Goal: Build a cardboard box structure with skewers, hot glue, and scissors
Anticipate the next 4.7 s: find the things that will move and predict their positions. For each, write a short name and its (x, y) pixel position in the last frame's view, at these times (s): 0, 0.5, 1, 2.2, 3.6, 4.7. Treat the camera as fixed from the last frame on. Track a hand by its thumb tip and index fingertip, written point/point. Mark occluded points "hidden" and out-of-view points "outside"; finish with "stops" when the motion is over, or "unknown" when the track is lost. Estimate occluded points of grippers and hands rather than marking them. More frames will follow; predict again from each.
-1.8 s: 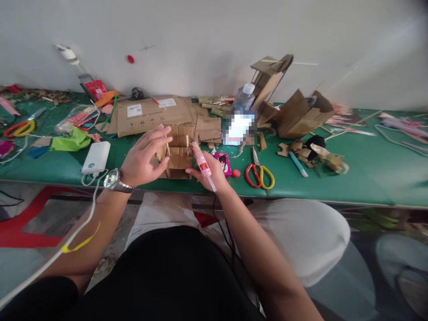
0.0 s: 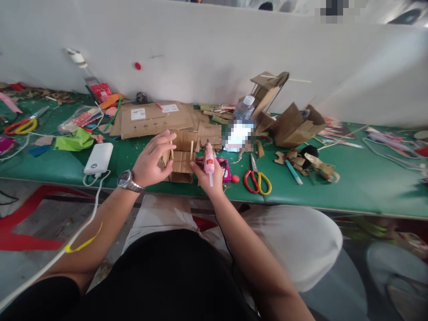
cardboard box structure with skewers: (181, 157) (181, 157) (185, 158) (176, 157) (165, 144) (165, 167)
pink hot glue gun: (209, 160) (208, 160) hidden (206, 164) (218, 165) (203, 168)
left hand: (170, 162)/(177, 148) (178, 165)/(179, 148) (188, 164)/(197, 140) (174, 172)/(175, 137) (160, 164)/(118, 126) (141, 179)/(144, 180)

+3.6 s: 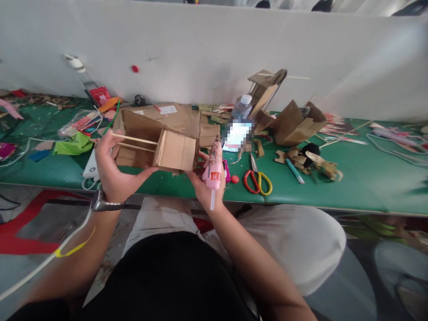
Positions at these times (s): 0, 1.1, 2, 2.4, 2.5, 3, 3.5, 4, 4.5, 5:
cardboard box structure with skewers: (160, 146) (162, 169) (162, 173) stops
pink hot glue gun: (215, 166) (200, 169) (201, 171) (204, 168) (203, 168) (204, 169) (205, 170) (204, 170) (208, 169) (208, 169)
left hand: (155, 167)/(112, 129) (138, 181)/(141, 182) (140, 187)/(144, 187) (143, 185)/(144, 189) (144, 185)/(143, 192) (142, 185)/(143, 189) (143, 185)/(142, 192) (145, 184)/(137, 198) stops
right hand: (185, 169)/(201, 147) (181, 169)/(183, 158) (179, 174)/(180, 161) (179, 174)/(184, 156) (179, 174)/(183, 157) (180, 173)/(184, 161) (180, 174)/(185, 164) (180, 173)/(185, 162) (182, 173)/(186, 157) (183, 173)/(188, 155)

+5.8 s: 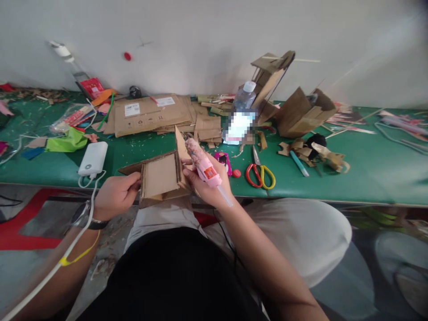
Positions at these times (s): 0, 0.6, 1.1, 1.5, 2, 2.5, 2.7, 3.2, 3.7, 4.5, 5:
cardboard box structure with skewers: (160, 172) (159, 174) (160, 174) (159, 174) (157, 173) (155, 173) (157, 172) (158, 174) (157, 175) (155, 158) (162, 156)
left hand: (138, 182)/(137, 188) (140, 182)/(133, 193) (136, 183)/(135, 193) (133, 182)/(134, 190) (133, 173)/(137, 176) (125, 171)/(133, 180) (125, 171)/(135, 175) (125, 177)/(137, 176) (127, 174)/(138, 176) (138, 149)/(138, 143) (144, 147)/(151, 135)
right hand: (184, 169)/(184, 157) (183, 175)/(183, 159) (183, 173)/(185, 157) (185, 170)/(184, 159) (183, 170)/(186, 152) (180, 175)/(186, 161) (183, 172)/(188, 158) (184, 169)/(189, 165) (188, 166)/(190, 166) (172, 182)/(186, 148) (179, 178)/(186, 147)

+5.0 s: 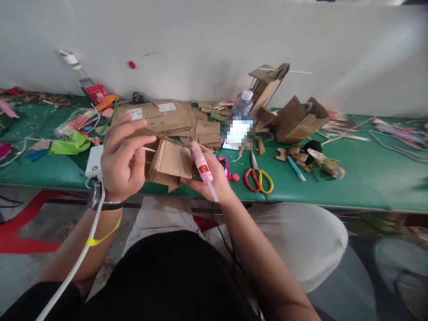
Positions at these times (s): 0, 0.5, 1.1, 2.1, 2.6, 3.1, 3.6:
cardboard box structure with skewers: (164, 160) (172, 137) (186, 130) (184, 131) (182, 132) (161, 141) (138, 140)
pink hot glue gun: (201, 163) (214, 153) (221, 157) (221, 156) (216, 162) (204, 164) (216, 164)
left hand: (147, 151)/(154, 140) (169, 179)/(141, 147) (188, 214)/(194, 209) (178, 231)/(175, 230) (167, 186)/(170, 172) (153, 167)/(161, 162) (137, 166)/(141, 161)
right hand: (179, 181)/(187, 152) (187, 164)/(205, 134) (200, 154)/(211, 142) (201, 156)/(211, 142) (196, 165)/(207, 149) (182, 178)/(200, 146) (213, 167)/(210, 158)

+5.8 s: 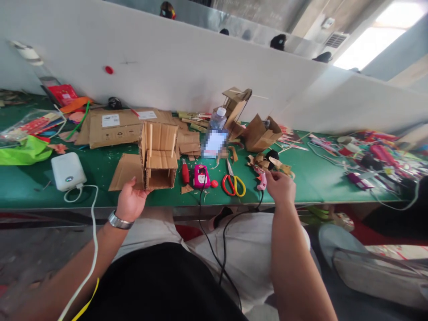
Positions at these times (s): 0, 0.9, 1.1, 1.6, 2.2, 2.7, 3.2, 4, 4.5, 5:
cardboard box structure with skewers: (156, 159) (159, 166) (160, 167) (164, 166) (159, 168) (160, 169) (161, 169) (162, 169) (162, 169) (141, 154)
left hand: (136, 176)/(139, 172) (129, 163)/(134, 160) (124, 160)/(136, 160) unknown
right hand: (263, 170)/(265, 177) (185, 155)/(184, 154) (187, 157)/(187, 158) (193, 162)/(193, 163) (191, 170)/(193, 177) (190, 170)/(192, 179) (189, 168)/(190, 178) (189, 166)/(192, 179) (189, 164)/(188, 173) (177, 169)/(177, 163)

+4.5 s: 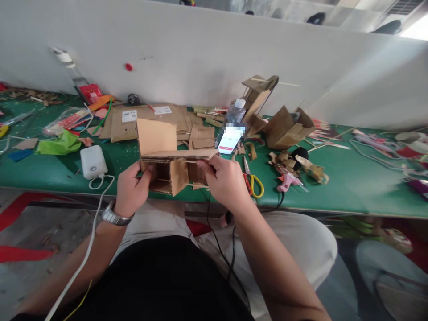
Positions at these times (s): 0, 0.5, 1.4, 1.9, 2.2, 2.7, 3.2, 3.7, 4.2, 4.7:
cardboard box structure with skewers: (173, 164) (155, 148) (167, 155) (168, 156) (169, 155) (169, 156) (169, 158) (172, 158) (173, 158) (154, 144)
left hand: (150, 167)/(153, 169) (157, 169)/(154, 164) (167, 183)/(155, 166) (166, 177)/(161, 177) (167, 176)/(163, 176) (166, 178)/(163, 176) (167, 177)/(164, 176) (166, 178)/(164, 174) (167, 177)/(164, 173) (150, 166)/(149, 160)
right hand: (201, 160)/(199, 170) (187, 165)/(187, 158) (180, 178)/(185, 155) (180, 187)/(186, 162) (179, 179)/(187, 164) (182, 182)/(185, 166) (181, 181)/(183, 167) (182, 181)/(184, 170) (182, 181)/(184, 173) (174, 184)/(187, 147)

